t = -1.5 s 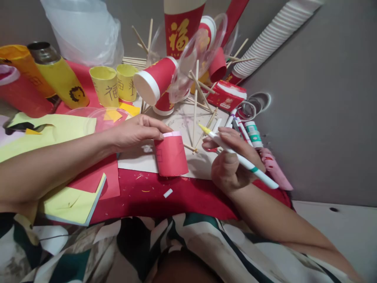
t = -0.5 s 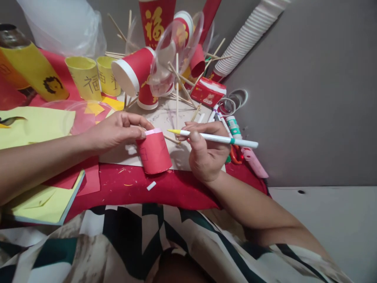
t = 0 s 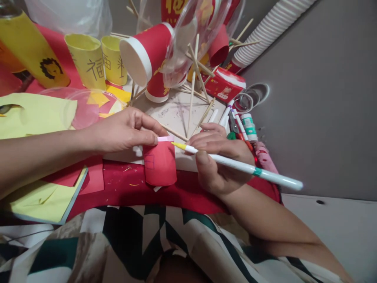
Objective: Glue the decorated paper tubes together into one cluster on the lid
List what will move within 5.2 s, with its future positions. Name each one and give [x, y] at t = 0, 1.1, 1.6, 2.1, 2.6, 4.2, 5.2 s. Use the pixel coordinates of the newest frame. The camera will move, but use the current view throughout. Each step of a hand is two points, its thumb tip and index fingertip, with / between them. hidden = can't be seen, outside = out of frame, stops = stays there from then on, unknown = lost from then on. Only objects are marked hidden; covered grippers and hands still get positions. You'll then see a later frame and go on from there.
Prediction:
red paper tube with pink rim: [160, 163] [160, 162] [160, 161] [160, 160] [161, 159] [158, 154] [155, 164]
white marker with yellow tip and green band: [237, 165] [228, 162] [226, 169] [226, 165] [227, 175] [246, 167] [211, 170]
left hand: [160, 143]/[171, 146] [162, 144]/[173, 147] [161, 141]/[171, 145] [159, 142]/[170, 146] [158, 139]/[171, 142] [158, 131]/[169, 132] [157, 147]/[171, 141]
right hand: [191, 155]/[191, 156] [184, 152]/[185, 154] [183, 158]/[186, 157] [184, 154]/[187, 155] [187, 161]/[189, 162] [195, 151]/[198, 151] [183, 160]/[185, 162]

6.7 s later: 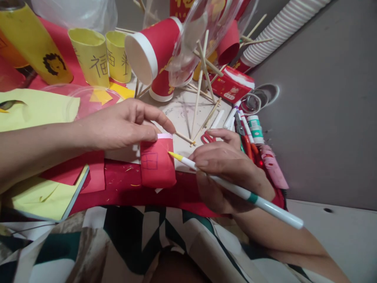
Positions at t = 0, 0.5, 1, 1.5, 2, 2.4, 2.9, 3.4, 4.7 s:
red paper tube with pink rim: [158, 162] [158, 163] [157, 158] [157, 158] [160, 152] [161, 157] [165, 160] [163, 143] [163, 151]
white marker with yellow tip and green band: [235, 189] [220, 189] [241, 200] [229, 194] [220, 159] [215, 138] [213, 137] [217, 128] hidden
left hand: [162, 139]/[176, 138] [161, 144]/[175, 140] [160, 136]/[175, 136] [158, 136]/[173, 136] [157, 126]/[170, 127] [160, 131]/[173, 130] [161, 137]/[177, 138] [153, 126]/[169, 130] [158, 133]/[171, 137]
right hand: [195, 168]/[200, 176] [185, 172]/[187, 178] [193, 177]/[197, 182] [191, 174]/[194, 182] unknown

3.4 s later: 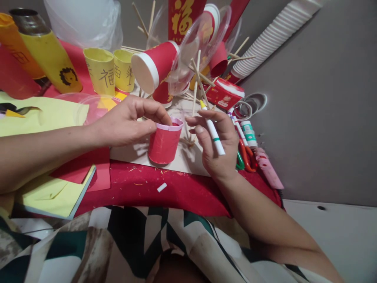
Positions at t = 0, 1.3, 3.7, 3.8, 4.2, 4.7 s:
red paper tube with pink rim: [166, 142] [165, 150] [166, 150] [167, 151] [171, 163] [170, 167]
white marker with yellow tip and green band: [212, 129] hidden hidden [257, 174] [223, 133] [218, 139]
left hand: [157, 127]/[170, 131] [161, 133]/[172, 137] [157, 133]/[170, 139] [158, 133]/[169, 138] [158, 139]/[170, 144] [158, 142]/[158, 144]

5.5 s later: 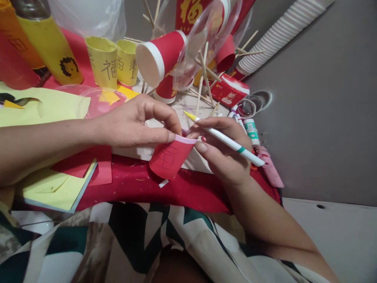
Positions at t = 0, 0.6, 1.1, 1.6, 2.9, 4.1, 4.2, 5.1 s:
red paper tube with pink rim: [171, 156] [172, 160] [166, 149] [171, 140] [161, 160] [164, 160] [167, 160] [165, 164]
white marker with yellow tip and green band: [224, 138] [219, 140] [246, 141] [232, 155] [222, 143] [243, 159] [246, 161] [246, 182]
left hand: [174, 140]/[178, 142] [174, 145]/[182, 146] [174, 133]/[170, 139] [177, 135]/[170, 143] [171, 137]/[169, 143] [170, 139]/[170, 142] [171, 139]/[173, 144] [174, 145]/[177, 155]
right hand: [191, 146]/[197, 124] [187, 144]/[190, 127] [221, 137]/[216, 114] [205, 152]/[208, 142] [200, 147]/[211, 155] unknown

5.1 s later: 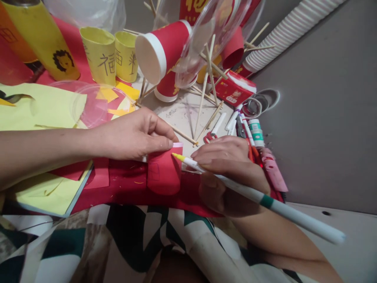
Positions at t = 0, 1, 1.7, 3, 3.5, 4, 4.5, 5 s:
white marker with yellow tip and green band: [256, 196] [250, 202] [242, 194] [241, 204] [246, 221] [252, 211] [245, 214] [252, 212]
left hand: [175, 149]/[178, 159] [168, 150]/[178, 158] [169, 149]/[177, 159] [168, 144]/[175, 157] [169, 144]/[176, 153] [170, 145]/[177, 153] [168, 142]/[177, 153] [169, 140]/[178, 151]
right hand: [192, 173]/[193, 172] [190, 174]/[193, 180] [195, 166]/[192, 175] [192, 178]/[191, 183] [187, 187]/[187, 197] [195, 183]/[194, 192] [189, 185]/[187, 192] [192, 182]/[192, 187]

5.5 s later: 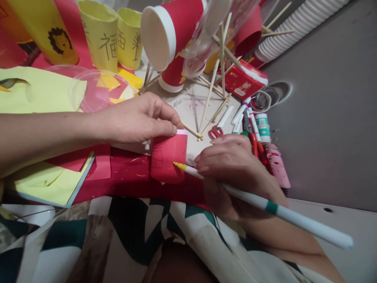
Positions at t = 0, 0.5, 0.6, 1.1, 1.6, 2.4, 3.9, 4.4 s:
white marker with yellow tip and green band: [262, 203] [279, 180] [264, 173] [247, 181] [266, 191] [260, 180] [247, 196] hidden
right hand: [199, 174]/[198, 181] [216, 162]/[215, 160] [214, 159]/[213, 155] [200, 162]/[198, 163] [209, 164]/[211, 167] [207, 162]/[210, 161] [201, 169]/[203, 173] unknown

